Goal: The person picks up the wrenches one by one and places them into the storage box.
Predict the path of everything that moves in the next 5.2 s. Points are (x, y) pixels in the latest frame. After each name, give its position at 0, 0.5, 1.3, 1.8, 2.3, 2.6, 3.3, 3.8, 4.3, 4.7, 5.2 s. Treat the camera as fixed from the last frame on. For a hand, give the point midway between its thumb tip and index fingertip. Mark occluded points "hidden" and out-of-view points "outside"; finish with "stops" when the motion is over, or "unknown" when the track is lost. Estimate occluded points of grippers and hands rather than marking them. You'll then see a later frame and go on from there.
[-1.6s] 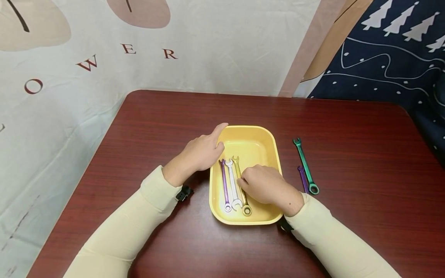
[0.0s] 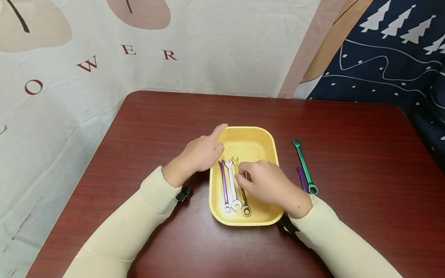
right hand: (233, 178) (236, 173) (241, 170) (244, 166) (248, 162) (250, 161) (255, 157) (257, 154) (262, 152) (264, 149) (267, 150)

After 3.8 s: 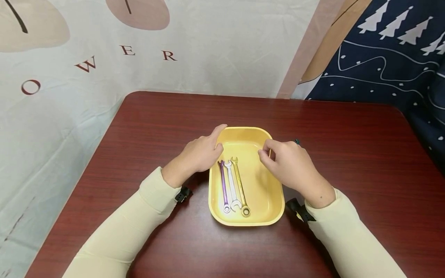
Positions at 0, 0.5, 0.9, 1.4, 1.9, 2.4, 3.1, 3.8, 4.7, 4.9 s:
right hand: (257, 154) (262, 152) (264, 150) (267, 150) (268, 149) (270, 148) (276, 148) (280, 150) (286, 151) (288, 152)

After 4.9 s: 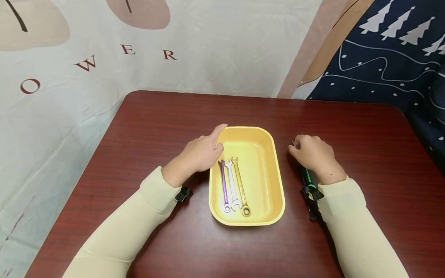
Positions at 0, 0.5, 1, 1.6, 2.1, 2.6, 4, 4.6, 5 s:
right hand: (288, 152) (291, 151) (298, 159) (301, 166) (301, 169) (300, 171) (297, 169) (295, 164) (294, 159)

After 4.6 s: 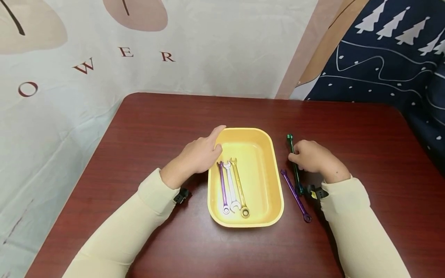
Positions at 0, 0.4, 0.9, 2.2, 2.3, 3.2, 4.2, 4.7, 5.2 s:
green wrench: (295, 164) (294, 160) (292, 155) (282, 155) (282, 155) (279, 154) (259, 168) (255, 170) (252, 175)
right hand: (288, 160) (287, 155) (285, 148) (274, 150) (274, 150) (270, 150) (252, 162) (246, 166) (243, 170)

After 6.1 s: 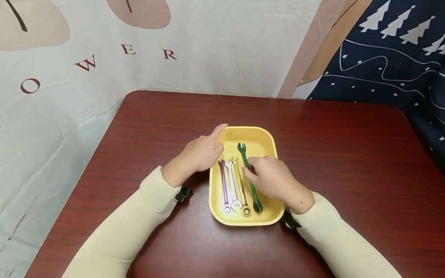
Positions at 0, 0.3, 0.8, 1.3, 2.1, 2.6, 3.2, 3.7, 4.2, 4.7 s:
green wrench: (250, 178) (249, 179) (249, 181) (251, 186) stops

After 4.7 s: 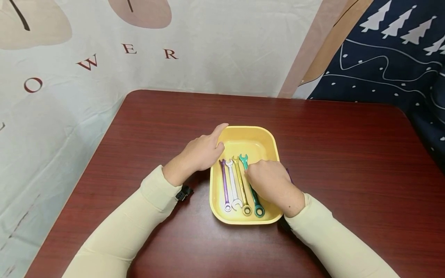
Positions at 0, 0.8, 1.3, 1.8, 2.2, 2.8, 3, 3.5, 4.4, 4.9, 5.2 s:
right hand: (248, 179) (241, 170) (262, 151) (268, 150) (277, 154) (284, 163) (284, 164) (285, 173) (286, 178) (284, 182) (284, 183)

